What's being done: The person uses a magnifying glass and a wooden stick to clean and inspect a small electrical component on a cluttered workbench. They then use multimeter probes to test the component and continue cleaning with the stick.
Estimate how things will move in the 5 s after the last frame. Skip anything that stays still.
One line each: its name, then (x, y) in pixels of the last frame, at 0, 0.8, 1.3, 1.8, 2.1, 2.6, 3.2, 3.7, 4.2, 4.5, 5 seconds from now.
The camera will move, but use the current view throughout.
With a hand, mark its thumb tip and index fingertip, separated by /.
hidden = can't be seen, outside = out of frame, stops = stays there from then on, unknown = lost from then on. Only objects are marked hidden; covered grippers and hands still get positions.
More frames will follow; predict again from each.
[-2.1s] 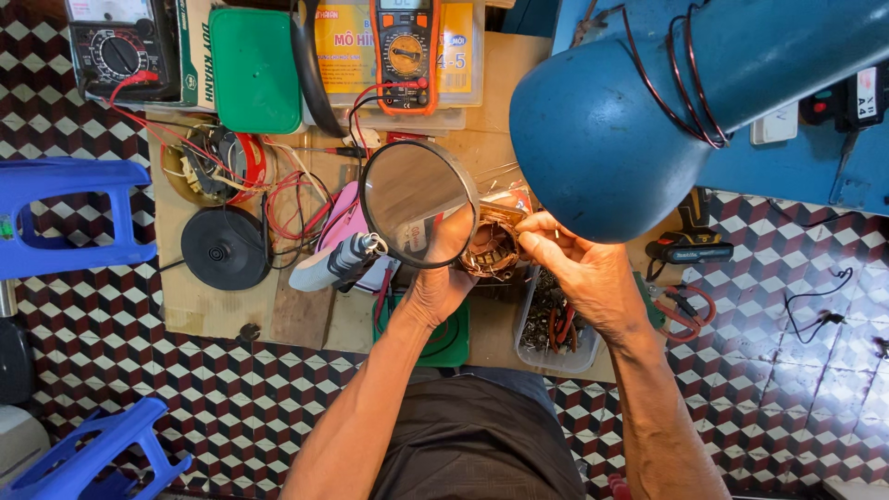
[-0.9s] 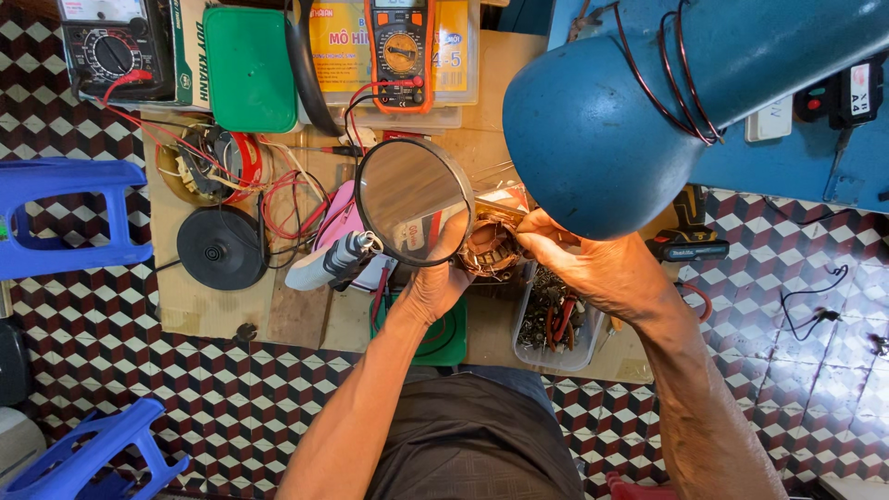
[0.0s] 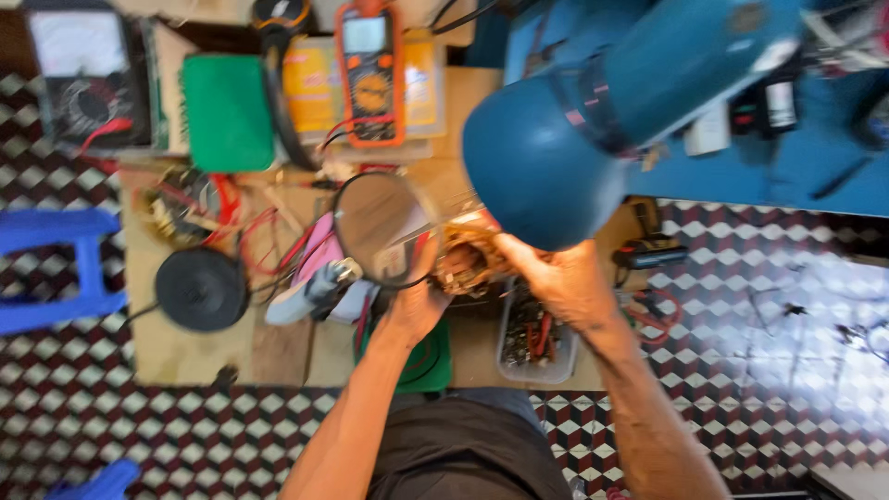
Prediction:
copper-wound motor stator: (468, 260) (469, 255) (451, 250) (456, 260) (463, 270) stops
thin wooden stick: hidden hidden hidden (445, 311) (451, 304) (515, 342) (581, 307) (563, 301) (544, 316) stops
left hand: (433, 241)/(454, 226) (430, 238)/(476, 222) (412, 238)/(464, 225) (424, 252)/(461, 232) (420, 250)/(465, 233) (435, 247)/(477, 234) (435, 248)/(474, 236) (432, 244)/(466, 234) (437, 248)/(470, 236) (435, 246)/(467, 235) (440, 247)/(474, 233)
right hand: (509, 245)/(507, 229) (710, 348)/(692, 319) (523, 352)/(521, 346) (474, 319)/(467, 307) (473, 318)/(473, 318) (522, 361)/(520, 344) (543, 291)/(548, 279) (525, 287)/(530, 275) (511, 297)/(513, 280) stops

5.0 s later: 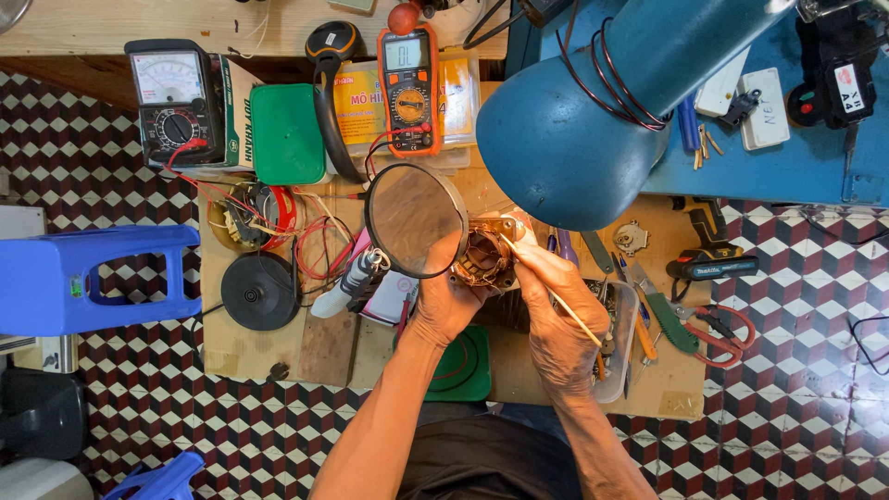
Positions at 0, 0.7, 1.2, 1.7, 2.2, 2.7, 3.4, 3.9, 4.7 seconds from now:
thin wooden stick: (550, 290) (551, 285) (550, 287) (552, 286) (550, 285) (558, 282) (559, 280) (558, 273) (560, 267)
right hand: (520, 272)/(522, 249) (520, 272)/(523, 247) (518, 274)/(519, 252) (522, 270)/(522, 246) (521, 270)/(522, 247) (527, 266)/(528, 244) (528, 264)/(527, 242) (528, 257)/(528, 237) (529, 252)/(528, 232)

